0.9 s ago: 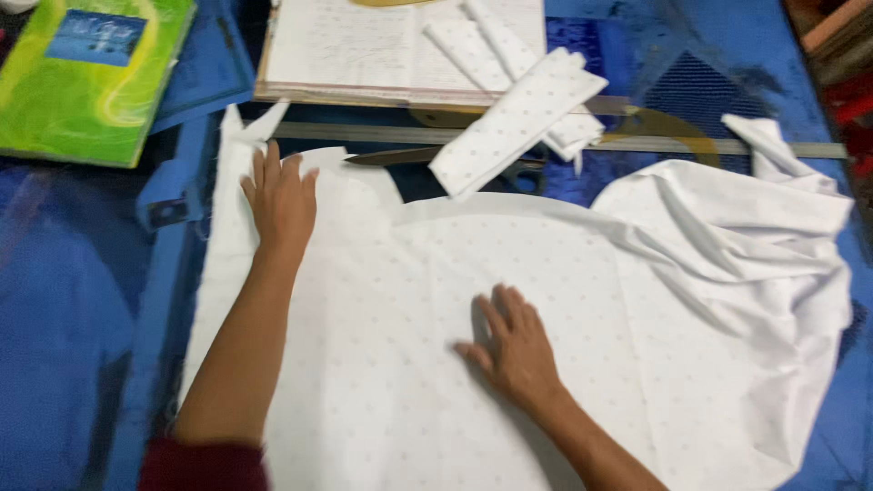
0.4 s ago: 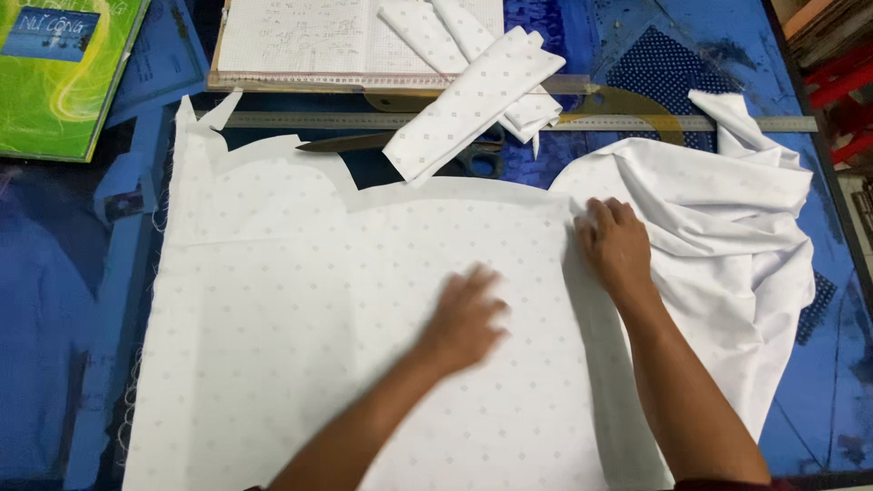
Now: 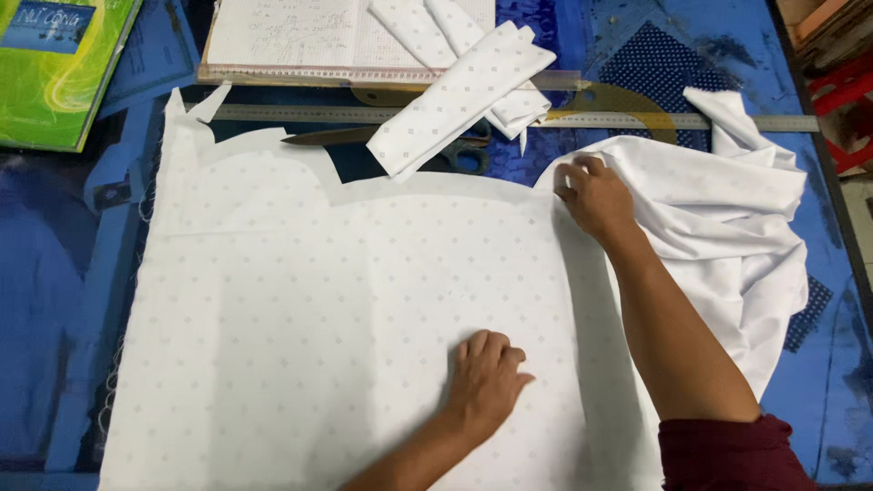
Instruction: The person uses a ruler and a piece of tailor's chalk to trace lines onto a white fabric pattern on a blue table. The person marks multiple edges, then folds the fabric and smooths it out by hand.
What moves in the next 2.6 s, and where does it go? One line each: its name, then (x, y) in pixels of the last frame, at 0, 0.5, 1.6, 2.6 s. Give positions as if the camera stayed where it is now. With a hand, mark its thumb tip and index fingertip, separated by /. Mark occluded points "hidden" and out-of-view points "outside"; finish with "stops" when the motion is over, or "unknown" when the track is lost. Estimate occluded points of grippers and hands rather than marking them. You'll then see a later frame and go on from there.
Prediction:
left hand: (533, 385)/(521, 361) (478, 368)/(470, 347) (568, 371)/(561, 361) (401, 389)/(385, 380)
right hand: (561, 195)/(559, 175) (597, 283)/(594, 275) (609, 203)/(605, 183) (484, 417)/(476, 400)

